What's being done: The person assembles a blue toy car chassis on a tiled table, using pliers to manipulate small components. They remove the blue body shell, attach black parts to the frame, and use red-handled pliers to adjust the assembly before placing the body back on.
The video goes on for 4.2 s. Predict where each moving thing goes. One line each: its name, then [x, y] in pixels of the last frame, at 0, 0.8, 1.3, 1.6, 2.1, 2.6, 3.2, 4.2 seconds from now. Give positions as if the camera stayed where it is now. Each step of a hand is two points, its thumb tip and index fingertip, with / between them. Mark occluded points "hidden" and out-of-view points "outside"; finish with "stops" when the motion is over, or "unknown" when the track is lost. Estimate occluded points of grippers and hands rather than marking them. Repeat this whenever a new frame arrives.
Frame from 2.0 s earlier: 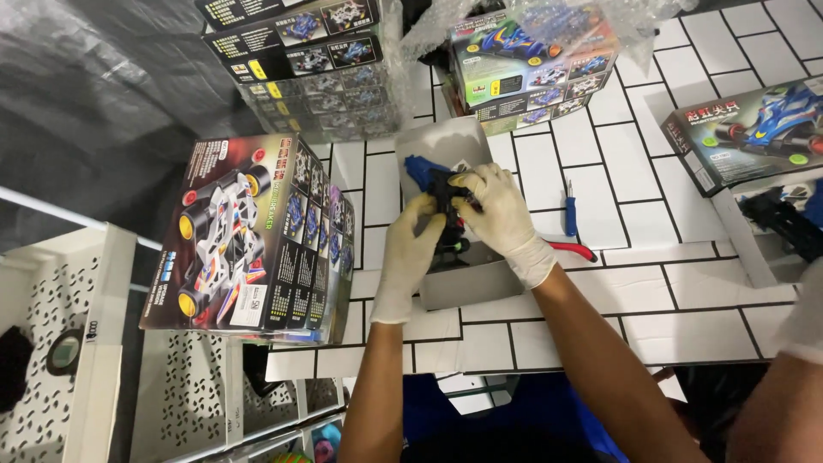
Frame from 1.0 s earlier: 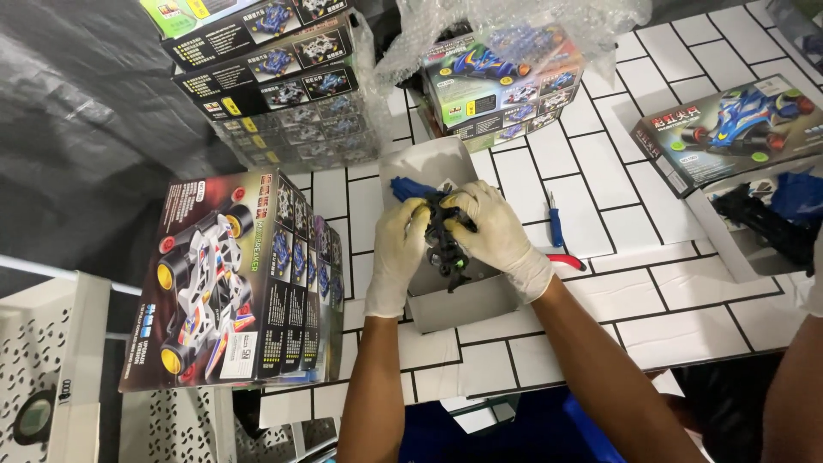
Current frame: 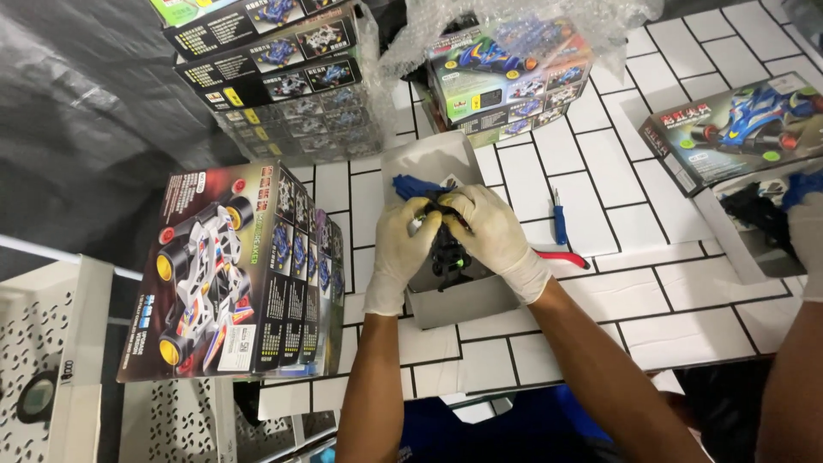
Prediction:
left hand: [442, 214]/[436, 209] [453, 214]/[444, 196] [455, 216]/[447, 197] [456, 219]/[450, 198] [458, 224]/[446, 196] [457, 229]/[445, 197] [451, 229]/[440, 194] [447, 217]/[438, 189]
right hand: [450, 215]/[452, 209] [457, 205]/[460, 201] [448, 210]/[457, 201] [456, 211]/[457, 191] [452, 214]/[457, 192] [456, 213]/[459, 208] [456, 215]/[458, 204] [442, 210]/[447, 203]

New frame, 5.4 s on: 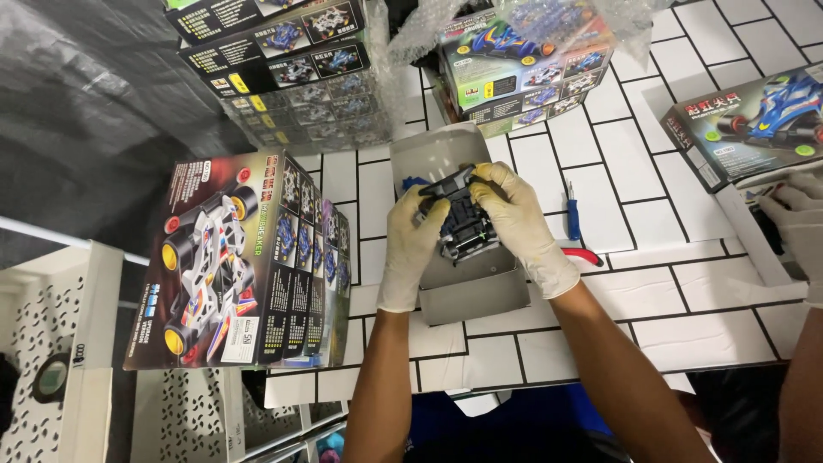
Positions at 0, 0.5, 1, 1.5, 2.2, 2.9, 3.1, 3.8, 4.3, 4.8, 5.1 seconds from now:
black toy car chassis: [462, 216] [462, 223] [465, 230] [464, 237] [459, 227] [463, 225] [453, 228] [470, 227] [462, 234] stops
black wheel with metal axle: [495, 190] [492, 193] [491, 197] [487, 205] [471, 189] [483, 188] [492, 184] [508, 180] [523, 169] [523, 170] [506, 183]
black wheel with blue hub: [422, 212] [426, 213] [430, 218] [428, 225] [428, 230] [425, 227] [416, 227] [419, 209] [414, 210] [431, 200] [417, 185]
left hand: [456, 203]/[450, 205] [458, 203]/[444, 213] [452, 207]/[448, 214] [458, 216]/[444, 226] [448, 217]/[440, 225] [455, 218]/[439, 229] [444, 217]/[432, 227] [441, 207]/[442, 198] [431, 199]/[433, 191] [458, 197]/[433, 191] [439, 181]/[432, 159]
right hand: [473, 188]/[475, 180] [461, 191]/[473, 194] [460, 198]/[476, 202] [454, 211]/[464, 207] [443, 195]/[452, 204] [458, 190]/[465, 195] [465, 185]/[470, 188] [484, 181]/[477, 179] [504, 169]/[497, 163] [494, 164]/[491, 163] [484, 182]/[482, 173]

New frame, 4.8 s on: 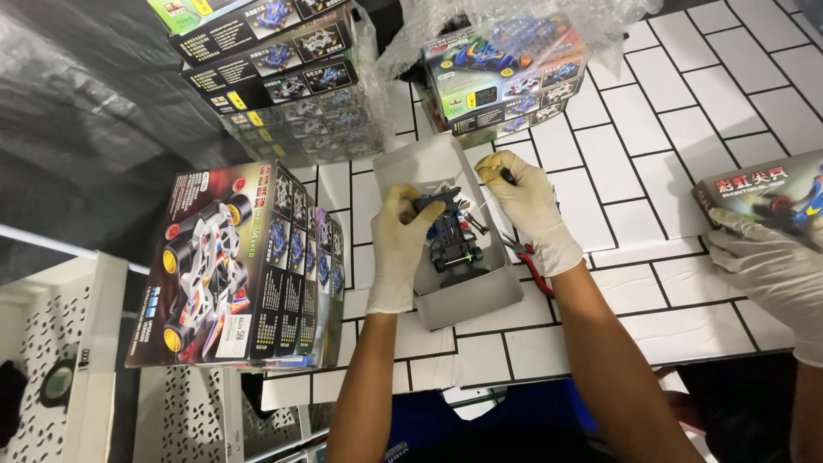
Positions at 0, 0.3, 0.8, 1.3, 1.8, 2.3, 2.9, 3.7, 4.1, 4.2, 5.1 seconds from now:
black wheel with metal axle: [505, 176] [490, 189] [477, 203] [453, 200] [458, 201] [463, 200] [459, 203] [462, 205] [464, 206] [464, 206] [461, 214]
black wheel with blue hub: [418, 206] [404, 192] [409, 201] [417, 214] [415, 208] [411, 214] [415, 207] [417, 214] stops
left hand: [443, 202]/[419, 197] [425, 188]/[418, 168] [425, 198]/[415, 179] [438, 203]/[432, 199] [430, 205]/[427, 198] [436, 209]/[432, 197] [431, 213]/[425, 199] [435, 215]/[431, 203] stops
right hand: [478, 172]/[475, 170] [469, 189]/[467, 181] [461, 212]/[462, 202] [441, 208]/[444, 194] [430, 207]/[446, 203] [432, 204]/[446, 195] [437, 207]/[446, 199] [441, 207]/[449, 202] [448, 204]/[451, 201] [449, 203]/[451, 200] [447, 212]/[444, 212]

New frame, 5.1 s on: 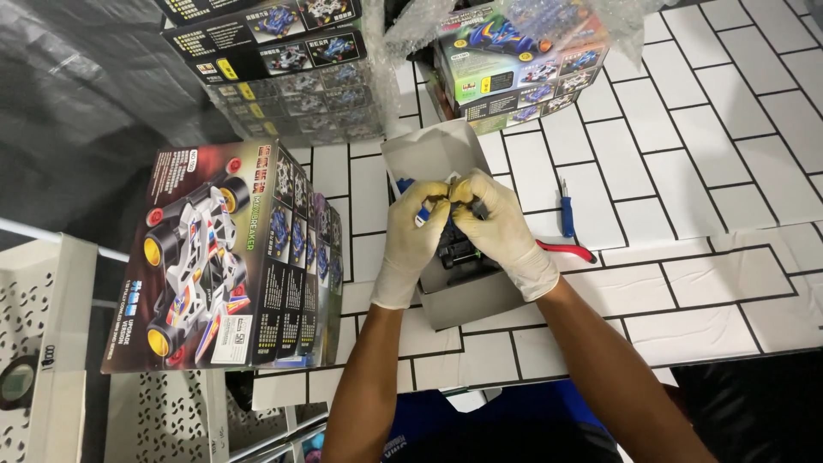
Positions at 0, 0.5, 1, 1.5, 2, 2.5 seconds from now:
black toy car chassis: [459, 239] [459, 239] [461, 231] [452, 216] [457, 239] [457, 239]
black wheel with metal axle: [475, 208] [496, 178] [487, 180] [498, 175] [482, 178] [471, 197]
black wheel with blue hub: [424, 212] [413, 193] [418, 200] [399, 200] [405, 197] [434, 209]
left hand: [448, 201]/[449, 195] [416, 195]/[420, 180] [428, 204]/[423, 193] [414, 194]/[415, 185] [414, 197]/[407, 181] [456, 200]/[446, 188]
right hand: [459, 205]/[458, 206] [492, 177]/[478, 177] [485, 186]/[478, 184] [485, 180]/[477, 161] [473, 185]/[474, 179] [455, 200]/[463, 188]

